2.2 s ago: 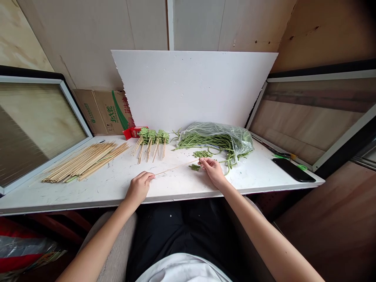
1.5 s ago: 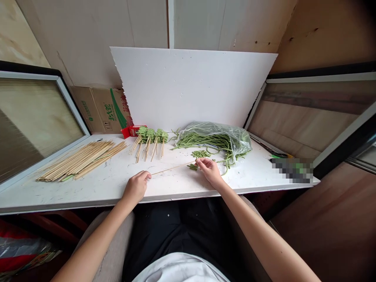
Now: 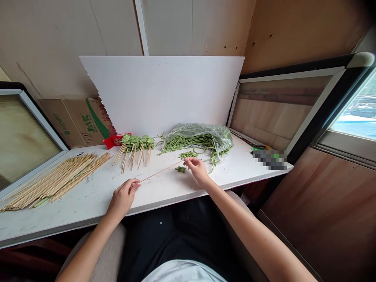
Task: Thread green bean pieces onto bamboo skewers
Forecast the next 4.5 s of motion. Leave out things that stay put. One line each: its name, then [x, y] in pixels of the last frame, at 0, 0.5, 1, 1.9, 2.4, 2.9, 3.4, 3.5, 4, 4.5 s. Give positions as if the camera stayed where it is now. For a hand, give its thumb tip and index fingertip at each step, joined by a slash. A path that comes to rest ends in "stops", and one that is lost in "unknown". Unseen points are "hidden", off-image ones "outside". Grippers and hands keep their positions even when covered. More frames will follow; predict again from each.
green bean piece: [186, 161] [184, 161] [181, 164] [170, 170] [169, 170] [168, 166] [168, 167] stops
right hand: [186, 158]/[184, 163] [185, 160]/[184, 164] [181, 163]/[181, 166] [172, 169]/[172, 171] [169, 171]/[169, 173] [180, 161]/[177, 164] [183, 167]/[182, 167] [183, 167]/[182, 168] [184, 162]/[184, 162] [185, 160]/[183, 161]

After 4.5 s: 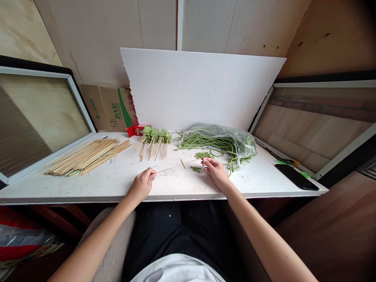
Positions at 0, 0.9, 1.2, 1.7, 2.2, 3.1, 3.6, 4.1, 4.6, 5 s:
green bean piece: [203, 161] [202, 161] [202, 162] [202, 163] [202, 163] [202, 163] [202, 163] [201, 162] [201, 163] [193, 163]
left hand: [153, 174]/[155, 176] [153, 175]/[155, 176] [151, 175]/[154, 177] [149, 177]/[152, 179] [150, 176]/[152, 179] [150, 176]/[153, 179] [149, 177]/[152, 179] [146, 181]/[153, 178] stops
right hand: [205, 159]/[201, 160] [204, 159]/[202, 160] [204, 161]/[202, 165] [204, 162]/[202, 166] [204, 162]/[202, 167] [203, 161]/[200, 164] [203, 160]/[201, 164] [202, 161]/[200, 164] [202, 161]/[199, 163] [194, 164]/[193, 168]

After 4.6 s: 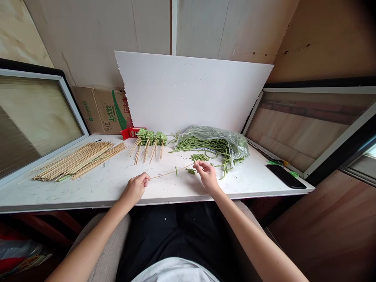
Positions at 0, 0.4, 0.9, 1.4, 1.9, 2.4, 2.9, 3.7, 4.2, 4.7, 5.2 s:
green bean piece: [195, 164] [188, 165] [184, 165] [180, 168] [179, 167] [178, 164] [178, 164] [177, 164] stops
green bean piece: hidden hidden hidden hidden hidden hidden [193, 170] [196, 162] stops
left hand: [141, 184]/[148, 183] [141, 184]/[149, 182] [140, 185]/[149, 181] [141, 185]/[150, 182] [143, 182]/[150, 181] [145, 178]/[149, 179] stops
right hand: [196, 163]/[194, 165] [188, 166]/[187, 170] [185, 167]/[184, 170] [181, 170]/[180, 173] [181, 169]/[180, 169] [197, 167]/[193, 167] [194, 168]/[192, 171] [199, 161]/[197, 164] stops

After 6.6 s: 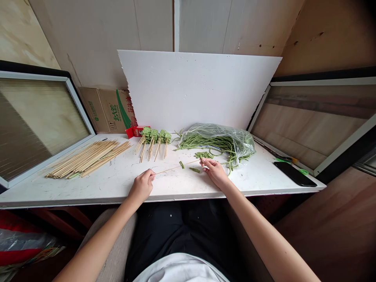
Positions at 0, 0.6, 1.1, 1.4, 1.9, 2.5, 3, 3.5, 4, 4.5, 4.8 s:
green bean piece: [201, 161] [201, 162] [201, 162] [200, 162] [201, 161] [200, 162] [199, 162] [191, 165] [189, 165] [185, 168] [184, 163]
right hand: [204, 159]/[202, 163] [203, 160]/[201, 162] [202, 161]/[200, 162] [202, 161]/[200, 163] [204, 160]/[201, 162] [202, 161]/[199, 163] [200, 160]/[199, 165] [193, 165]/[193, 169] [190, 165]/[189, 170] [186, 168]/[186, 172] [195, 160]/[192, 164]

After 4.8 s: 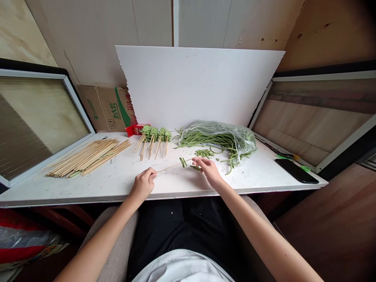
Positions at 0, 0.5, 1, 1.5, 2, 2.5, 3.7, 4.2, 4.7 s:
green bean piece: hidden hidden [199, 167] [203, 159] stops
left hand: [152, 174]/[156, 177] [153, 173]/[156, 175] [153, 173]/[156, 175] [154, 173]/[156, 175] [154, 173]/[157, 176] [154, 174]/[157, 176] [150, 178]/[156, 177] [149, 178]/[156, 177] [147, 180]/[155, 178]
right hand: [196, 158]/[193, 162] [196, 168]/[196, 168] [199, 167]/[197, 167] [203, 158]/[202, 158] [205, 158]/[203, 157] [204, 159]/[203, 158] [203, 159]/[201, 161] stops

